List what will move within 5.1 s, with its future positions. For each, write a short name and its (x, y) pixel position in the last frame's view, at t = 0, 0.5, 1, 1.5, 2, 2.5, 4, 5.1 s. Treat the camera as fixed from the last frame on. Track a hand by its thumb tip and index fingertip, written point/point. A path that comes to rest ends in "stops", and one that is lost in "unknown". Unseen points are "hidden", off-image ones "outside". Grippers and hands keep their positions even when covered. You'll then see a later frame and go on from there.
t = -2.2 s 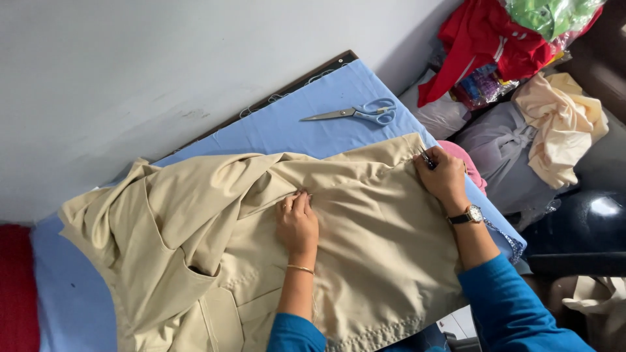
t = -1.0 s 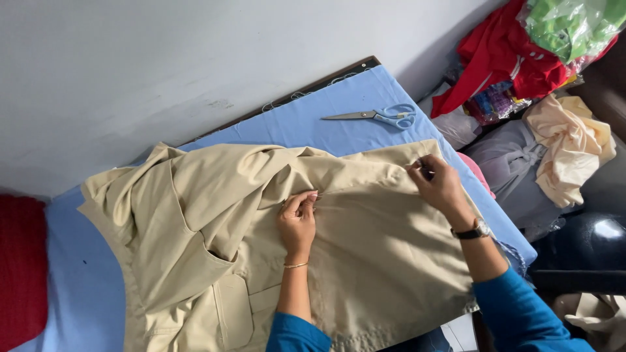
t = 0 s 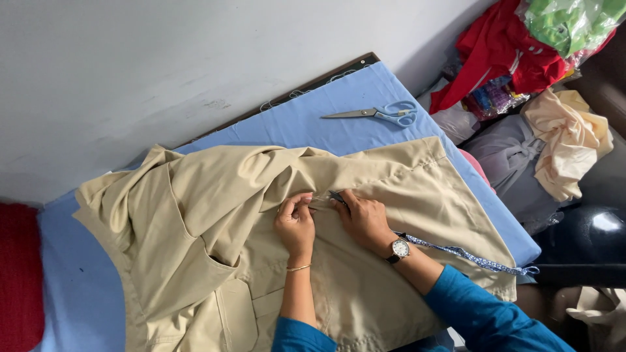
dark thread snips with blue patterned lanyard: (339, 198) (337, 198) (335, 197) (334, 198) (324, 202) (323, 200) (334, 189) (332, 193)
left hand: (308, 195)/(310, 196) (320, 196)/(317, 196) (324, 199)/(311, 191) (309, 193)/(308, 196) stops
right hand: (335, 203)/(345, 203) (333, 206)/(342, 199) (332, 207)/(341, 198) (330, 206)/(342, 201) (323, 209)/(332, 205) (322, 207)/(331, 206) (325, 194)/(337, 193) (321, 196)/(334, 191)

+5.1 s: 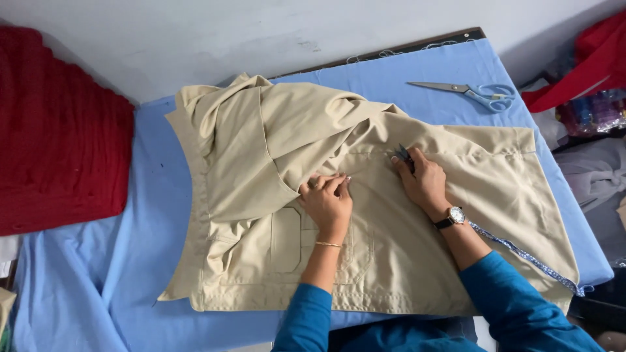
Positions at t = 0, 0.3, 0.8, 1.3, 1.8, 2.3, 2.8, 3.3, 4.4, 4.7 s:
dark thread snips with blue patterned lanyard: (405, 158) (407, 157) (406, 162) (405, 162) (403, 162) (400, 163) (403, 166) (398, 168) (289, 214) (288, 214)
left hand: (346, 179)/(344, 179) (334, 183)/(333, 183) outside (294, 249)/(264, 234) (362, 176)/(356, 167) (342, 182)/(344, 187) (240, 306)/(231, 302) (285, 231)/(275, 228) (278, 224)/(276, 230) (277, 224)/(275, 230)
right hand: (394, 158)/(407, 158) (395, 158)/(407, 159) (396, 163)/(407, 161) (396, 166)/(407, 159) (393, 168)/(404, 158) (393, 167)/(404, 160) (393, 169)/(403, 159) (379, 174)/(389, 162) (292, 222)/(301, 212) (293, 222)/(300, 212)

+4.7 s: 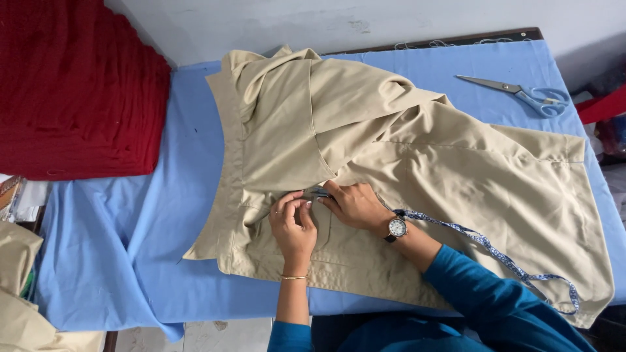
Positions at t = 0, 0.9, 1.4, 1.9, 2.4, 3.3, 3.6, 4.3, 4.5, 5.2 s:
left hand: (308, 201)/(305, 206) (309, 202)/(306, 207) (310, 203)/(307, 209) (311, 204)/(308, 210) (312, 204)/(309, 210) (298, 191)/(297, 193) (300, 192)/(300, 194) stops
right hand: (323, 201)/(330, 192) (323, 197)/(326, 190) (321, 198)/(330, 192) (322, 198)/(324, 189) (322, 199)/(322, 189) (321, 200)/(320, 184) stops

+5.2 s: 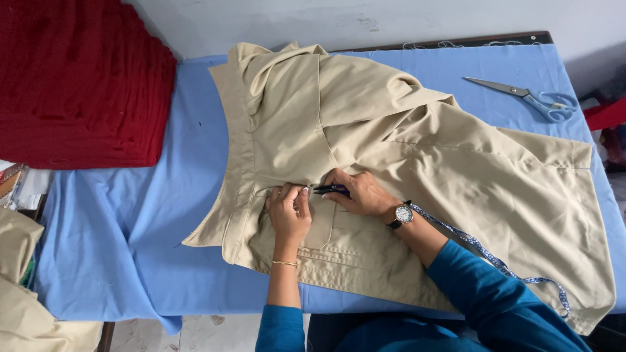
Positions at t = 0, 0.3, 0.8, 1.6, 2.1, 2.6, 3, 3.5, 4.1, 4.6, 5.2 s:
dark thread snips with blue patterned lanyard: (332, 189) (330, 189) (331, 189) (341, 188) (346, 177) (346, 177) (348, 177) (326, 218) (324, 224) stops
left hand: (305, 189)/(306, 194) (305, 190)/(306, 196) (305, 190)/(306, 196) (304, 189)/(305, 192) (290, 185)/(294, 189) (272, 231)/(283, 230) (304, 219)/(301, 220) (300, 222)/(300, 224) (298, 224)/(297, 231) stops
right hand: (325, 197)/(326, 182) (325, 197)/(327, 182) (324, 196)/(327, 184) (332, 196)/(331, 183) (336, 182)/(337, 171) (336, 183)/(336, 173) (335, 183)/(337, 171) (323, 227)/(327, 210) (319, 233)/(325, 220) stops

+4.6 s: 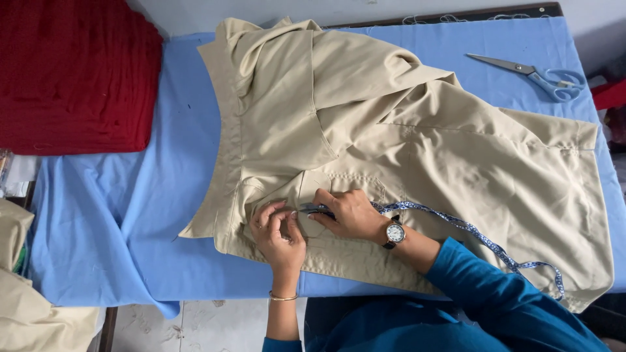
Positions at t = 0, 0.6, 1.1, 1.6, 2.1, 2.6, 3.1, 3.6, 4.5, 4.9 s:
dark thread snips with blue patterned lanyard: (317, 209) (314, 210) (321, 210) (318, 211) (357, 167) stops
left hand: (293, 211)/(292, 217) (294, 212)/(293, 218) (293, 211)/(293, 219) (287, 214)/(290, 221) (308, 223)/(276, 204) (299, 174)/(295, 176) (292, 224)/(284, 221) (286, 225)/(292, 227) (298, 217)/(296, 220) (284, 232)/(282, 237)
right hand: (313, 218)/(318, 204) (310, 218)/(315, 206) (315, 218)/(321, 204) (313, 219)/(317, 209) (350, 150)/(352, 164) (350, 151)/(350, 159) (350, 153)/(350, 160) stops

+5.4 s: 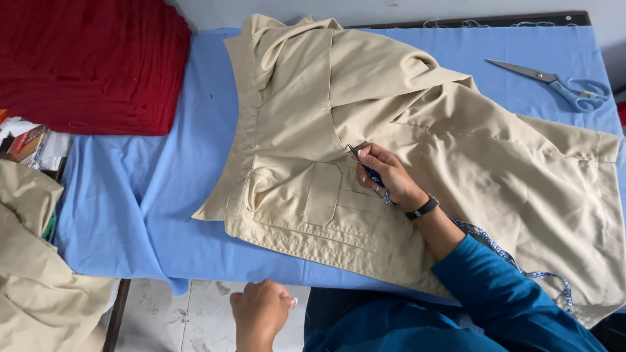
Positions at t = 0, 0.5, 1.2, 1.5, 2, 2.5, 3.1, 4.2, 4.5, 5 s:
dark thread snips with blue patterned lanyard: (367, 167) (368, 167) (346, 207) (323, 227) (324, 225) (323, 226) (331, 217) (319, 226) (318, 225) (314, 227)
left hand: (291, 294)/(290, 306) (304, 223)/(302, 221) (303, 225)/(300, 228) (296, 228)/(298, 230) (297, 229)/(301, 229) (296, 229)/(302, 229) (301, 226)/(305, 225) (295, 228)/(300, 227) (294, 226)/(299, 227) (297, 222)/(297, 224)
right hand: (361, 153)/(360, 162) (363, 151)/(361, 157) (333, 215)/(342, 202) (317, 233)/(325, 219) (316, 230)/(325, 217) (317, 227)/(327, 222) (323, 223)/(330, 209) (316, 231)/(322, 222) stops

